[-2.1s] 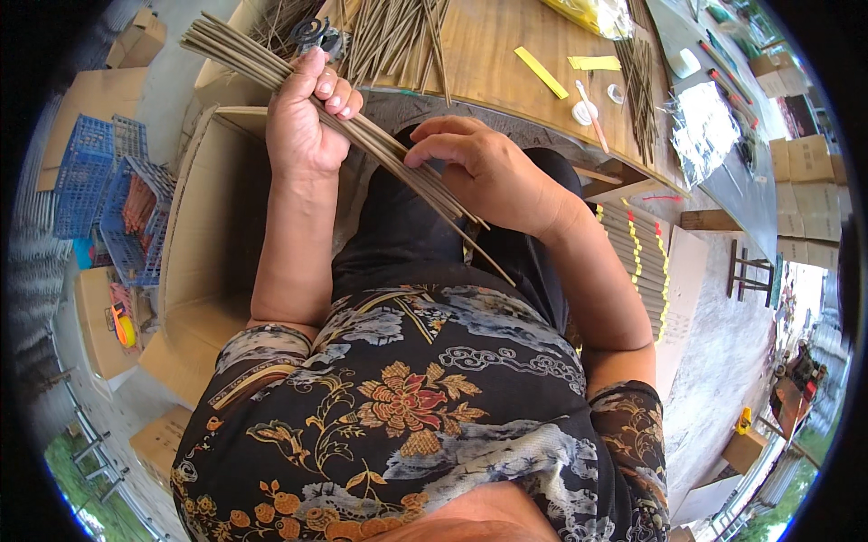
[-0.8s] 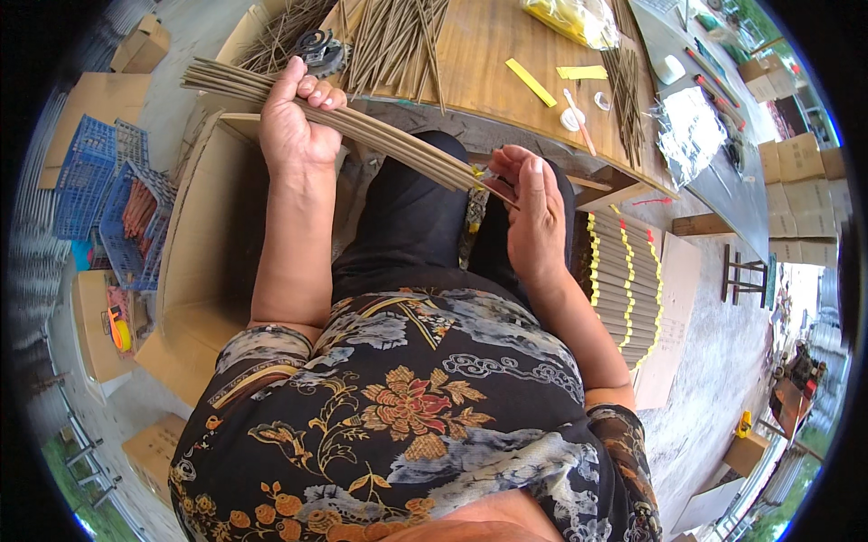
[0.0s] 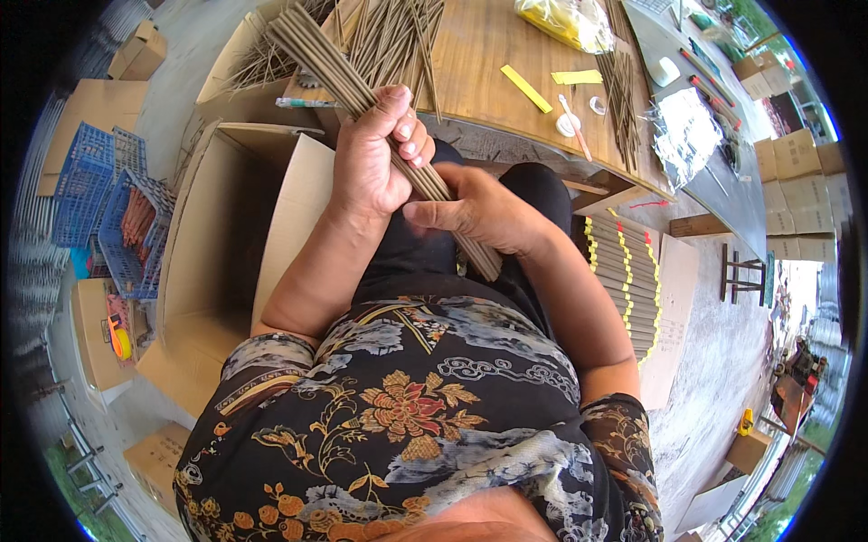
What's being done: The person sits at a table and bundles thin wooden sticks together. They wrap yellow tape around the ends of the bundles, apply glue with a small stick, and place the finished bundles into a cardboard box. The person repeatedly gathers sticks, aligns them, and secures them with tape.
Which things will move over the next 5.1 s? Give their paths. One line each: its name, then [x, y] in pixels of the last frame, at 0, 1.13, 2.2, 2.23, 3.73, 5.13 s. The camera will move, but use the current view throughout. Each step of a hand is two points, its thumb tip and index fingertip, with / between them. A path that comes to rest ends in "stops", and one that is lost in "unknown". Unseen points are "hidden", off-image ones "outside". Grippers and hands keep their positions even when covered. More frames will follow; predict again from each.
bundle of thin brown sticks: [391, 138] [398, 157] [413, 165] [410, 167] [393, 140] [393, 167]
left hand: [390, 87]/[403, 98] [381, 73]/[383, 88] [401, 81]/[409, 97] [404, 84]/[409, 101] [392, 76]/[384, 97] [331, 58]/[346, 73]
right hand: [413, 208]/[422, 196] [402, 227]/[427, 232] [408, 224]/[433, 241] [407, 223]/[431, 240] [411, 204]/[437, 205] [419, 249]/[441, 256]

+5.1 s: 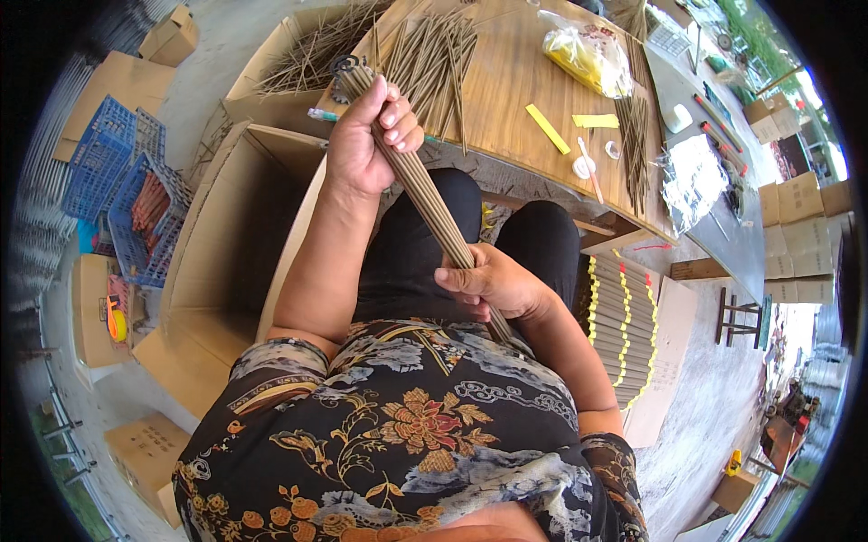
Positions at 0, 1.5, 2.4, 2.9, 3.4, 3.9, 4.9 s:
bundle of thin brown sticks: [423, 192] [446, 195] [413, 159] [416, 160] [372, 153] [377, 150] [423, 181]
pair of thin brown sticks: hidden hidden hidden hidden [446, 156] [470, 97] hidden
left hand: [376, 80]/[389, 97] [449, 119]/[445, 147] [421, 110]/[436, 144] [417, 106]/[433, 140] [333, 88]/[341, 107] [356, 86]/[357, 113] [380, 71]/[384, 101]
right hand: [438, 273]/[457, 282] [440, 255]/[469, 270] [448, 208]/[462, 201] [445, 204]/[457, 197] [509, 229]/[510, 226] [479, 78]/[484, 82] [420, 239]/[439, 248]

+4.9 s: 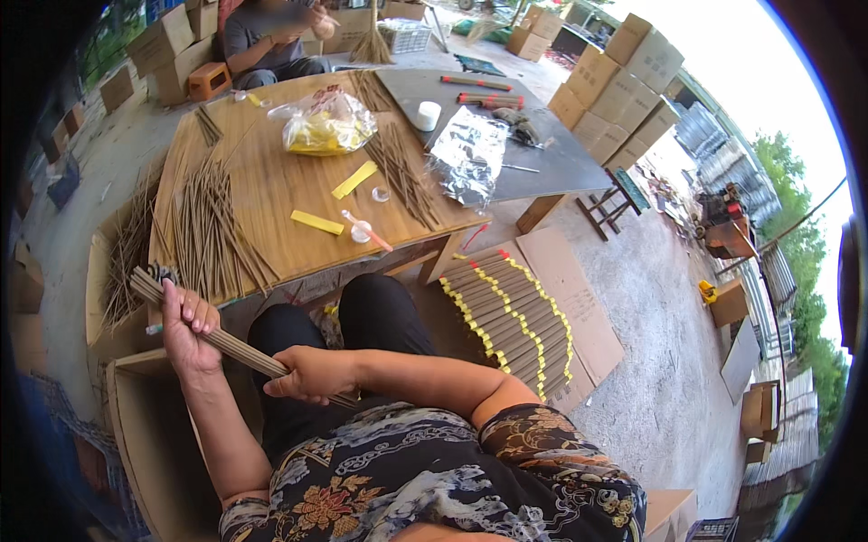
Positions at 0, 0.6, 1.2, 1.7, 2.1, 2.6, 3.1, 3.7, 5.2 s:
bundle of thin brown sticks: [241, 350] [222, 346] [224, 338] [220, 339] [226, 343] [231, 335] [208, 336] [180, 341] [235, 348]
single thin brown stick: hidden hidden hidden hidden hidden hidden hidden [293, 345] [272, 212]
left hand: [164, 283]/[179, 307] [140, 283]/[156, 306] [158, 283]/[164, 297] [180, 303]/[200, 325] [184, 299]/[203, 322] [196, 287]/[213, 315] [185, 299]/[206, 323] [122, 312]/[145, 329] [169, 284]/[186, 305]
right hand: [269, 393]/[288, 389] [270, 385]/[288, 383] [271, 388]/[282, 384] [266, 377]/[288, 368] [266, 385]/[288, 385] [269, 374]/[290, 370] [265, 361]/[275, 342] [331, 351]/[340, 339] [268, 391]/[296, 392]

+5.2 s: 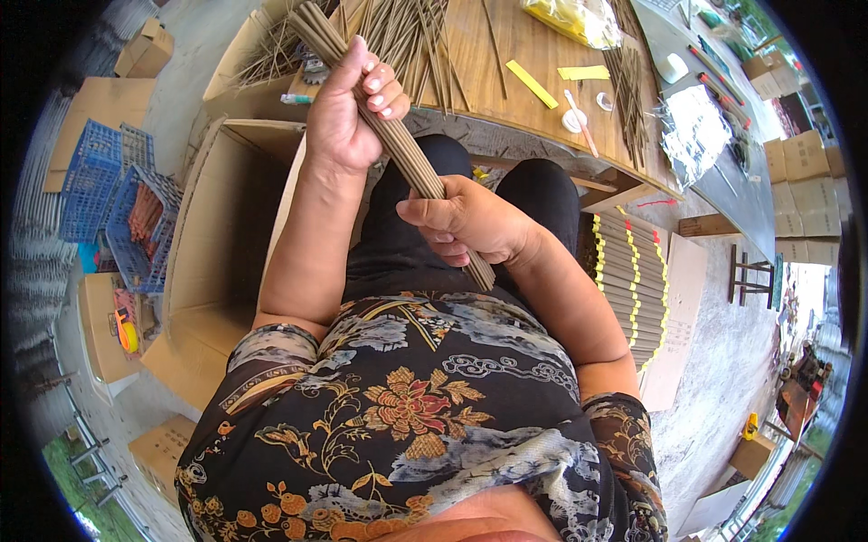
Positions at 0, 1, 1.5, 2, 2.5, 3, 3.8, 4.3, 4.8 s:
bundle of thin brown sticks: [396, 141] [370, 122] [325, 112] [341, 121] [385, 122] [407, 138] [355, 108] [353, 116] [366, 119]
single thin brown stick: [495, 47] [495, 47] [495, 47] [495, 47] [495, 47] [495, 47] [490, 40] [449, 54] [356, 94]
left hand: [352, 40]/[361, 69] [350, 60]/[368, 95] [271, 63]/[285, 84] [299, 59]/[308, 88] [366, 45]/[376, 75] [376, 43]/[395, 74] [305, 50]/[317, 78] [309, 57]/[326, 83] [319, 53]/[344, 77]
right hand: [404, 207]/[434, 226] [425, 174]/[435, 169] [506, 208]/[513, 210] [463, 39]/[466, 45] [386, 179]/[414, 194] [406, 193]/[441, 210] [498, 79]/[512, 81] [472, 91]/[474, 91] [444, 192]/[433, 156]

